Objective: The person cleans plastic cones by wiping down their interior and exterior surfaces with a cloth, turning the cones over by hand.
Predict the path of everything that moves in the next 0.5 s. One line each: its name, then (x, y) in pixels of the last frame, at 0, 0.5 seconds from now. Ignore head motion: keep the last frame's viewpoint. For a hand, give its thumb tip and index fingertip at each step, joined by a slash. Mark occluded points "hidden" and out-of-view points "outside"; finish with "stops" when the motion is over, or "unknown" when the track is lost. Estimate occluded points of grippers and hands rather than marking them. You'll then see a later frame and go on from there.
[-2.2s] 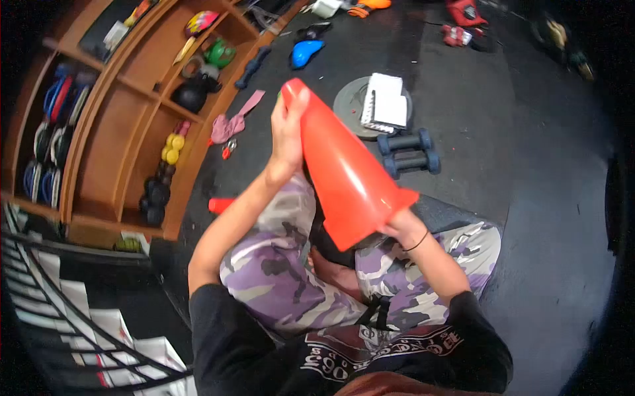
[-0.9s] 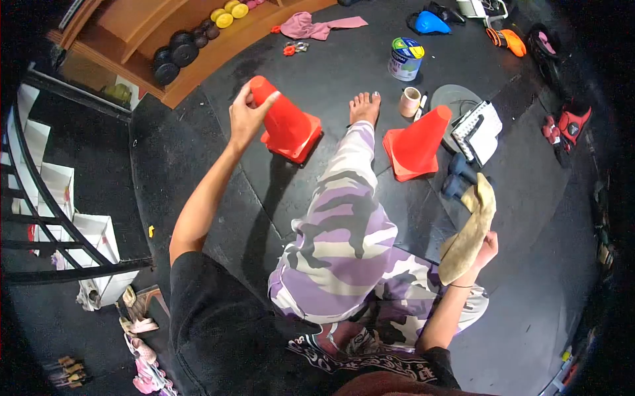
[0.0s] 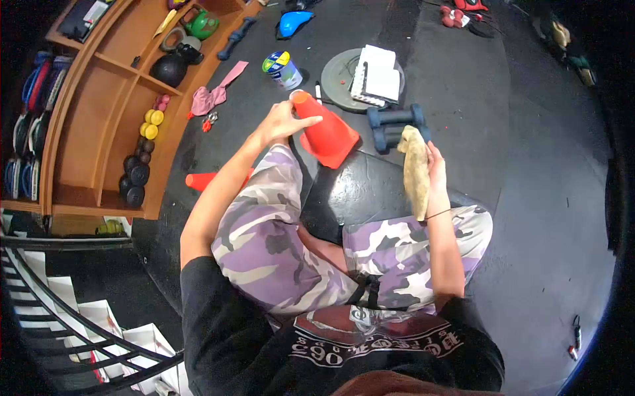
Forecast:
orange plastic cone: (323, 132) (302, 99)
left hand: (318, 122)/(306, 103) (294, 78)/(278, 76)

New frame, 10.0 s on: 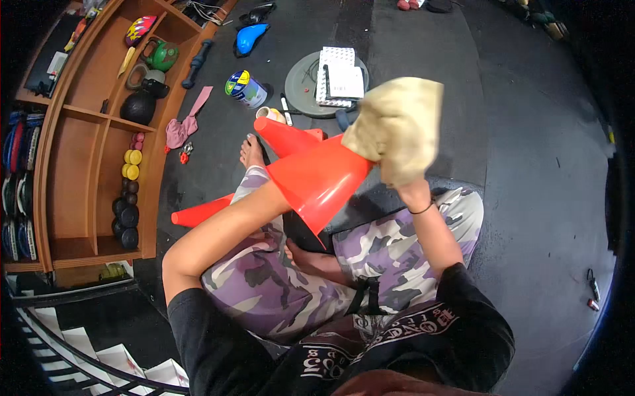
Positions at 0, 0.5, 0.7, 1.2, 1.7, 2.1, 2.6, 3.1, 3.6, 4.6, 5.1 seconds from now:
orange plastic cone: hidden hidden hidden (309, 201) (279, 162) (303, 159) (285, 146) (267, 123) (291, 129) (313, 157) (291, 163)
beige cleaning cloth: (399, 127) (366, 184) (391, 128) (323, 194) (338, 171) (373, 136) (389, 146) (329, 200) (317, 195) (398, 118) (381, 154)
right hand: (376, 153)/(377, 135) (350, 190)/(343, 163) (376, 160)/(377, 126) (312, 210)/(300, 192) (335, 194)/(329, 179) (343, 170)/(340, 152) (351, 190)/(340, 172) (307, 242)/(296, 232) (313, 258)/(298, 211) (352, 175)/(348, 140) (411, 144)/(390, 114)

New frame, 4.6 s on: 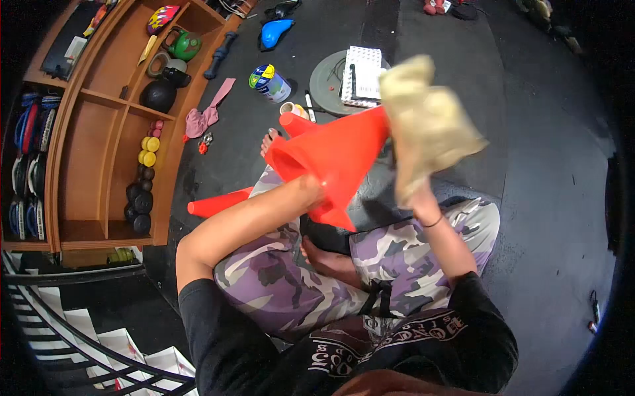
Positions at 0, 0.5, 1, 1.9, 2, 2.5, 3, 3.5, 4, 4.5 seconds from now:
orange plastic cone: (337, 156) (316, 161) (329, 211) (342, 206) (343, 216) (339, 160) (270, 117) (323, 159) (324, 177) (386, 129)
beige cleaning cloth: (427, 124) (408, 159) (336, 176) (337, 166) (334, 167) (405, 129) (328, 189) (372, 196) (401, 128) (450, 110)
left hand: (348, 191)/(355, 177) (326, 181)/(333, 166) (364, 200)/(370, 185) (368, 199)/(371, 184) (378, 196)/(382, 182) (375, 156)/(377, 142) (297, 166)/(303, 152) (321, 193)/(325, 178) (334, 174)/(339, 158) (365, 158)/(367, 161)
right hand: (377, 178)/(376, 142) (439, 152)/(420, 119) (344, 177)/(345, 180) (353, 173)/(351, 169) (350, 176)/(346, 169) (402, 159)/(404, 131) (338, 215)/(336, 207) (382, 142)/(358, 140) (406, 133)/(404, 116) (462, 114)/(458, 102)

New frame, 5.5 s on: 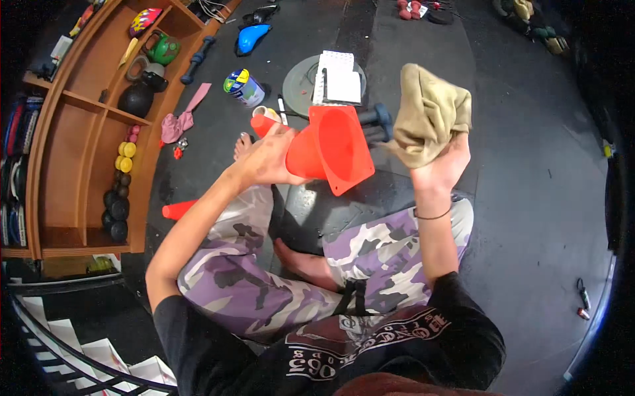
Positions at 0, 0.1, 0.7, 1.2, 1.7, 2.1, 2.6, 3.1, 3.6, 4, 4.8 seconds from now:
orange plastic cone: (322, 150) (328, 156) (333, 160) (364, 129) (348, 159) (359, 140) (356, 129) (342, 111) (349, 114) (353, 137) (350, 162)
beige cleaning cloth: (429, 117) (409, 120) hidden hidden hidden hidden hidden (386, 152) hidden hidden hidden
left hand: (308, 178)/(305, 136) (311, 184)/(312, 140) (296, 176)/(315, 131) (288, 91)/(285, 77) (310, 110)/(326, 105) (333, 103)/(340, 110) (317, 93)/(335, 100) (298, 88)/(321, 94) (343, 132)/(347, 110) (315, 100)/(322, 91) (304, 112)/(304, 110)
right hand: (465, 118)/(443, 93) (438, 127)/(416, 102) (344, 195)/(332, 170) (330, 183)/(321, 157) (317, 182)/(313, 154) (336, 170)/(335, 141) (357, 166)/(363, 137) (374, 134)/(357, 120) (382, 142)/(356, 125) (395, 140)/(372, 128) (379, 161)/(352, 153)

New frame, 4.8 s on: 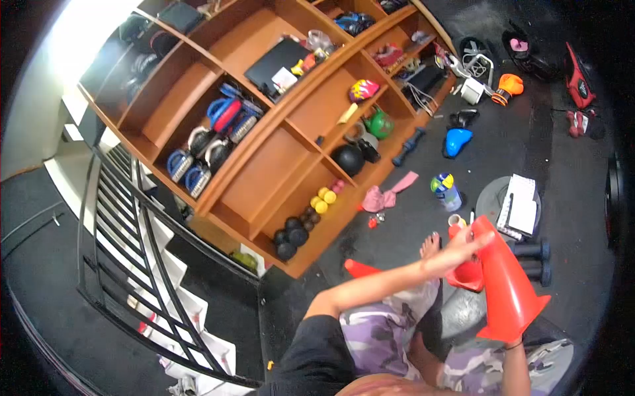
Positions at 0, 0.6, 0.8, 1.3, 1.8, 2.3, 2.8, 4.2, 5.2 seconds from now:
orange plastic cone: (506, 287) (509, 268) (510, 263) (498, 242) (494, 240) (493, 248) (492, 251) (488, 251) (506, 253)
beige cleaning cloth: hidden hidden hidden (514, 294) (497, 307) (488, 318) (482, 316) (527, 277) hidden
left hand: (491, 239)/(491, 236) (490, 237)/(491, 228) (499, 241)/(506, 257) (485, 213)/(490, 218) (484, 211)/(486, 215) (483, 222)/(486, 221) (484, 233)/(485, 221) (464, 242)/(473, 216) (490, 223)/(495, 220)
right hand: (525, 292)/(510, 281) (500, 285)/(494, 274) (494, 294)/(497, 280) (525, 278)/(514, 260) (522, 283)/(509, 265) (522, 280)/(503, 269) (524, 278)/(507, 265) (536, 265)/(519, 251) (497, 282)/(501, 269)

